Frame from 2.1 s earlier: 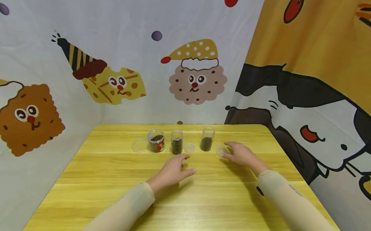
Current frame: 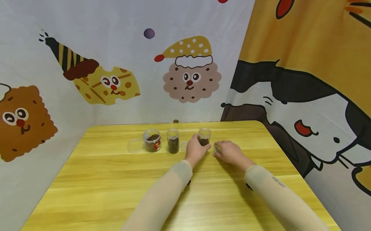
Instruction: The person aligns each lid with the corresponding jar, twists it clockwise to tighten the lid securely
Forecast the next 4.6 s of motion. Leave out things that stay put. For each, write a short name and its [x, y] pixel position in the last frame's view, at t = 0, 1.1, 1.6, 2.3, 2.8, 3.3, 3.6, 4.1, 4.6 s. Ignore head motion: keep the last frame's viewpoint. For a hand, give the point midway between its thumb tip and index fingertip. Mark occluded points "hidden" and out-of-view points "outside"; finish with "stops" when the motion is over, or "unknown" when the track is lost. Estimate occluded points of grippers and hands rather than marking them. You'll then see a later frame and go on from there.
slim clear jar with dark contents: [204, 138] [167, 160] [171, 161] [173, 162] stops
small translucent round lid: [217, 150] [196, 158] [186, 155] [183, 156] [184, 158] stops
left hand: [206, 141] [170, 163] [173, 163] [175, 164] [177, 165] [178, 165] stops
right hand: [216, 149] [195, 157] [184, 155] [182, 155] [181, 158] [182, 159] [182, 160] stops

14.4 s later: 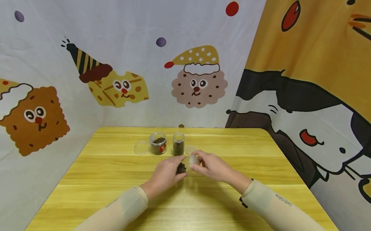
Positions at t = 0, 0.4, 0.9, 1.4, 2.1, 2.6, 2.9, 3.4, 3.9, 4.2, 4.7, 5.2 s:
slim clear jar with dark contents: [185, 166] [186, 162] [196, 160] [213, 146] [216, 144] [218, 144] stops
small translucent round lid: [194, 160] [193, 155] [199, 154] [215, 140] [217, 136] [220, 135] stops
left hand: [187, 166] [189, 164] [201, 160] [216, 147] [219, 144] [218, 145] [213, 153] [184, 163] [176, 155] [177, 152] [180, 146] [181, 145]
right hand: [191, 161] [195, 157] [213, 163] [223, 157] [228, 153] [227, 154] [227, 155] [221, 156] [209, 155] [203, 155] [192, 151] [188, 151]

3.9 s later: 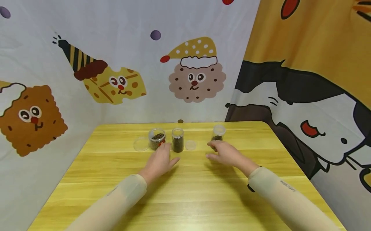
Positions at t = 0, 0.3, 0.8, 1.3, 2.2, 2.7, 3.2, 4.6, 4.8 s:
small translucent round lid: [190, 145] [190, 145] [190, 145] [188, 146] [188, 146] [190, 147] [195, 150] [195, 137] [193, 137]
left hand: [175, 151] [176, 148] [179, 142] [180, 141] [182, 143] [182, 143] [182, 150] [178, 146] [180, 148]
right hand: [208, 150] [202, 150] [192, 146] [187, 147] [187, 149] [190, 148] [194, 149] [196, 136] [193, 136]

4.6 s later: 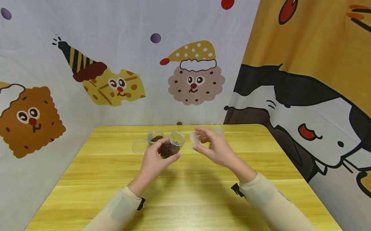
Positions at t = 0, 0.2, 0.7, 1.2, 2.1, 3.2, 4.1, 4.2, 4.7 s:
slim clear jar with dark contents: [172, 146] [174, 148] [176, 149] [178, 149] [179, 153] [181, 155] [180, 157] stops
small translucent round lid: [194, 139] [192, 139] [189, 140] [190, 138] [190, 147] [193, 150] [191, 151] [190, 152] [190, 155]
left hand: [177, 148] [179, 150] [181, 151] [182, 151] [182, 154] [186, 156] [184, 158] stops
right hand: [195, 138] [192, 138] [190, 140] [191, 138] [188, 147] [189, 151] [187, 151] [188, 150] [189, 155]

